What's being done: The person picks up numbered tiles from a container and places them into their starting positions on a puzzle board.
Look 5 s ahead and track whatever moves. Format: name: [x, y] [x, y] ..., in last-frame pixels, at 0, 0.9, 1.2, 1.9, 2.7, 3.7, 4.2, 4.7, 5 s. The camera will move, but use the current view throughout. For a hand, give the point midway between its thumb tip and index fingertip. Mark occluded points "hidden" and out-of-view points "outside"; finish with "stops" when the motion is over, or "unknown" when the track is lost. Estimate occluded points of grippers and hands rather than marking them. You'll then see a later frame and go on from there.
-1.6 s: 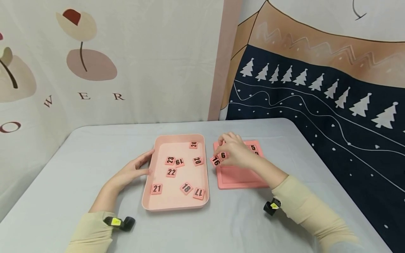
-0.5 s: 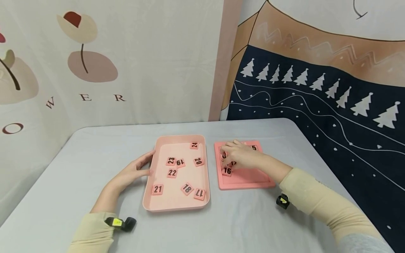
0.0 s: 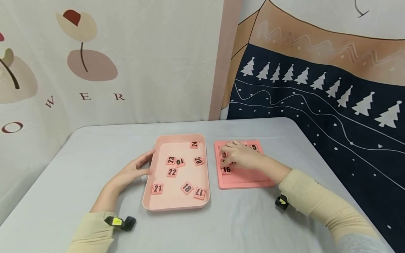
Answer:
right hand: [219, 167] [215, 163] [203, 165] [175, 181] [177, 152] [186, 139] [186, 142] [185, 156] [187, 175]

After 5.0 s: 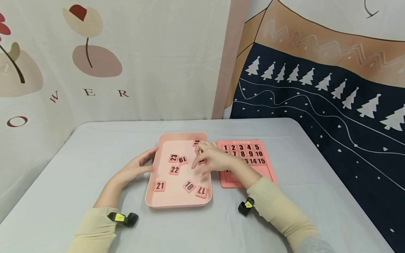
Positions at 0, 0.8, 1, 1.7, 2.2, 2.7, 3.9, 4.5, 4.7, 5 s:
pink number 17 tile: [202, 191] [203, 192] [203, 192] [198, 190] [199, 172] [227, 160] [237, 169] stops
right hand: [190, 173] [196, 192] [197, 192] [194, 190] [198, 174] [224, 165] [234, 175] [212, 172] [195, 178] [184, 188]

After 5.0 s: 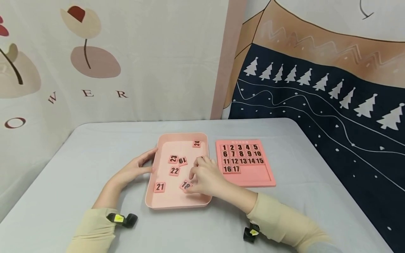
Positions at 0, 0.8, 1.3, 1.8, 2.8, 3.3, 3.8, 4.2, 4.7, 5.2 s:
pink number 18 tile: [186, 186] [185, 187] [188, 181] [221, 175] [246, 168] stops
right hand: [183, 188] [180, 193] [184, 186] [218, 178] [242, 170] [241, 170] [241, 170] [230, 161] [188, 155] [176, 161]

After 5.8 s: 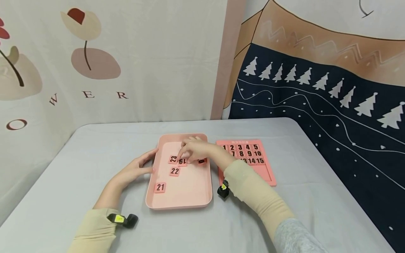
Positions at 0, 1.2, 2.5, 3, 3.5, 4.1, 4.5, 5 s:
pink number 19 tile: [183, 162] [186, 159] [251, 160] [255, 167] stops
right hand: [177, 163] [182, 161] [246, 164] [251, 172] [250, 174] [247, 166] [214, 160] [194, 160]

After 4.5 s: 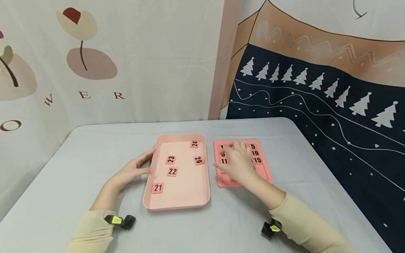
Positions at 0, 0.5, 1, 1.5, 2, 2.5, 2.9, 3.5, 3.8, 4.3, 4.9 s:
pink number 20 tile: [199, 160] [199, 160] [198, 160] [197, 163] [198, 154] [217, 157] [242, 163] [258, 167] stops
right hand: [212, 160] [191, 160] [192, 165] [191, 165] [193, 158] [212, 160] [238, 165] [254, 169] [257, 169] [256, 168] [234, 160]

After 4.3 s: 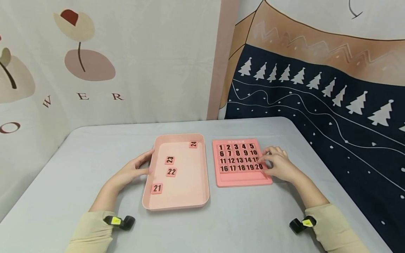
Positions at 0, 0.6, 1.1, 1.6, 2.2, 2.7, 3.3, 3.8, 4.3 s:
pink number 21 tile: [157, 188] [157, 188] [157, 188] [157, 188] [157, 188] [162, 183] [192, 173] [218, 171] [226, 176]
right hand: [255, 168] [232, 160] [178, 178] [157, 189] [155, 191] [159, 185] [190, 174] [215, 174] [224, 177]

